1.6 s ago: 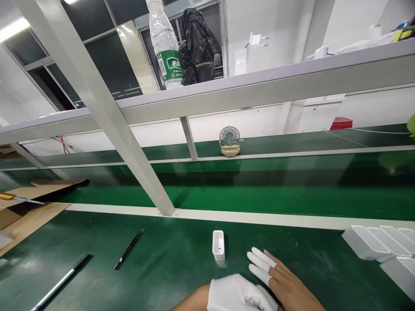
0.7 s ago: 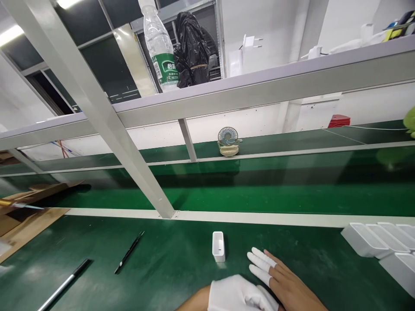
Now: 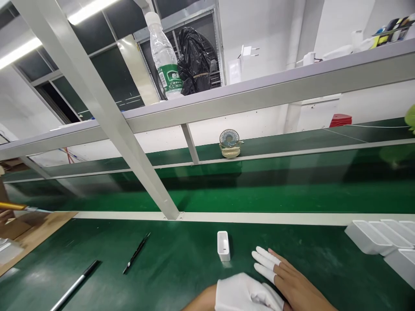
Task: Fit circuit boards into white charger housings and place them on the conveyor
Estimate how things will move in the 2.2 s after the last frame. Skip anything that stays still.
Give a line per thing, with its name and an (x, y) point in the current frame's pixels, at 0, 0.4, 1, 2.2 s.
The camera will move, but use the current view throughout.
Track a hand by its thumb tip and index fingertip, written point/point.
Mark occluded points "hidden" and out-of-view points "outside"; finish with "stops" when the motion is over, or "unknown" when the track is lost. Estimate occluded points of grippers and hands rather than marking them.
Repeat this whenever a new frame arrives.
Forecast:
right hand: (290, 296)/(272, 293) (287, 290)/(265, 282) (283, 287)/(264, 280) (291, 296)/(258, 271)

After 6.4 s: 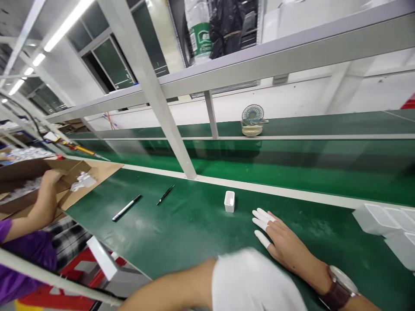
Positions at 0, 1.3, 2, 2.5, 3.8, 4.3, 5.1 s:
left hand: outside/(291, 301) (234, 206)/(232, 185) (235, 210)/(235, 192) (226, 203)/(229, 184) (249, 245)/(240, 245) (247, 241)/(241, 242) (249, 231)/(253, 235)
right hand: (262, 233)/(252, 220) (259, 229)/(251, 215) (259, 231)/(250, 214) (258, 231)/(250, 213) (263, 232)/(250, 217) (260, 229)/(251, 213) (269, 211)/(271, 196)

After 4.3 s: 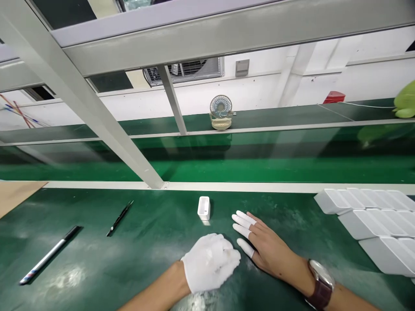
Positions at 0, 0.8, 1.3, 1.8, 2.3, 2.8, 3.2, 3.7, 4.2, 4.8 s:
left hand: (232, 262)/(226, 266) (233, 251)/(237, 254) (234, 250)/(237, 253) (234, 250)/(235, 255) (233, 250)/(238, 253) (233, 251)/(238, 253) (232, 251)/(235, 255) (233, 250)/(236, 254) (234, 249)/(239, 252) (233, 249)/(239, 252)
right hand: (244, 241)/(232, 226) (251, 218)/(250, 200) (251, 221)/(249, 200) (252, 219)/(248, 204) (251, 221)/(246, 207) (253, 218)/(247, 206) (251, 219)/(246, 207) (253, 219)/(246, 213) (256, 213)/(248, 207) (252, 219)/(247, 205)

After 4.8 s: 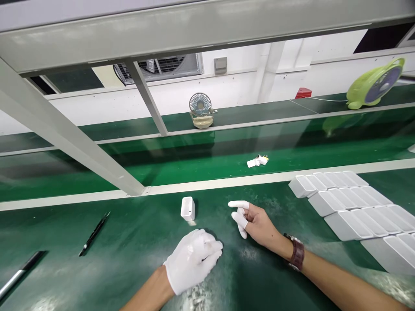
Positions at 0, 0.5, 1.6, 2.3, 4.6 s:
white charger housing: (187, 208) (187, 208) (187, 208) (190, 220) (205, 242)
circuit board with white plug cap: (258, 161) (258, 161) (258, 161) (202, 171) (230, 244)
left hand: (217, 248)/(223, 249) (217, 249)/(223, 250) (228, 221)/(236, 207) (199, 231)/(193, 206) (216, 263)/(208, 220)
right hand: (234, 215)/(229, 202) (232, 216)/(229, 197) (246, 198)/(238, 192) (203, 174)/(204, 164) (245, 263)/(236, 245)

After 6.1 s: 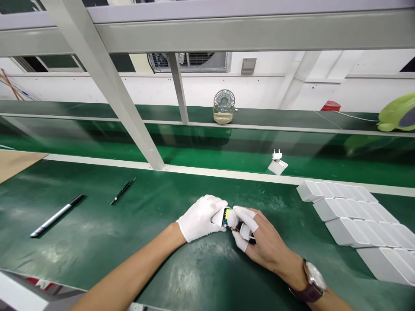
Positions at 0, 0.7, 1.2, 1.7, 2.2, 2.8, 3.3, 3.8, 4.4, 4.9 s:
white charger housing: (219, 217) (215, 226) (216, 208) (207, 218) (191, 215) (213, 210) (215, 204) (209, 205) (203, 206) (216, 217)
circuit board with white plug cap: (235, 221) (221, 213) (214, 204) (203, 211) (194, 207) (209, 201) (214, 186) (212, 191) (208, 196) (216, 209)
left hand: (228, 228)/(228, 208) (225, 224)/(227, 207) (223, 212)/(225, 209) (212, 215)/(214, 213) (206, 207)/(205, 192) (209, 207)/(213, 205) (214, 213)/(212, 194) (223, 221)/(220, 200) (218, 226)/(217, 198) (224, 224)/(222, 211)
right hand: (240, 231)/(236, 210) (242, 228)/(237, 209) (236, 227)/(226, 213) (233, 223)/(224, 212) (230, 219)/(220, 210) (227, 219)/(222, 206) (230, 212)/(225, 201) (230, 207)/(221, 206) (232, 219)/(224, 208) (232, 226)/(223, 221)

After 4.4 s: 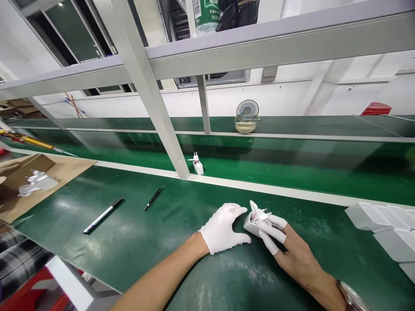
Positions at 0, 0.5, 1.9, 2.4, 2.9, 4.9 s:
white charger housing: (255, 225) (264, 238) (270, 157) stops
circuit board with white plug cap: (257, 213) (265, 229) (262, 151) stops
white charger housing: outside outside outside outside (250, 197) (236, 214)
left hand: (250, 243)/(248, 211) (258, 242)/(255, 226) (355, 237)/(361, 233) outside (257, 201)/(249, 207) (244, 230)/(237, 198)
right hand: (267, 238)/(259, 224) (267, 245)/(256, 238) (255, 245)/(252, 238) (253, 242)/(253, 242) (258, 247)/(255, 238) unknown

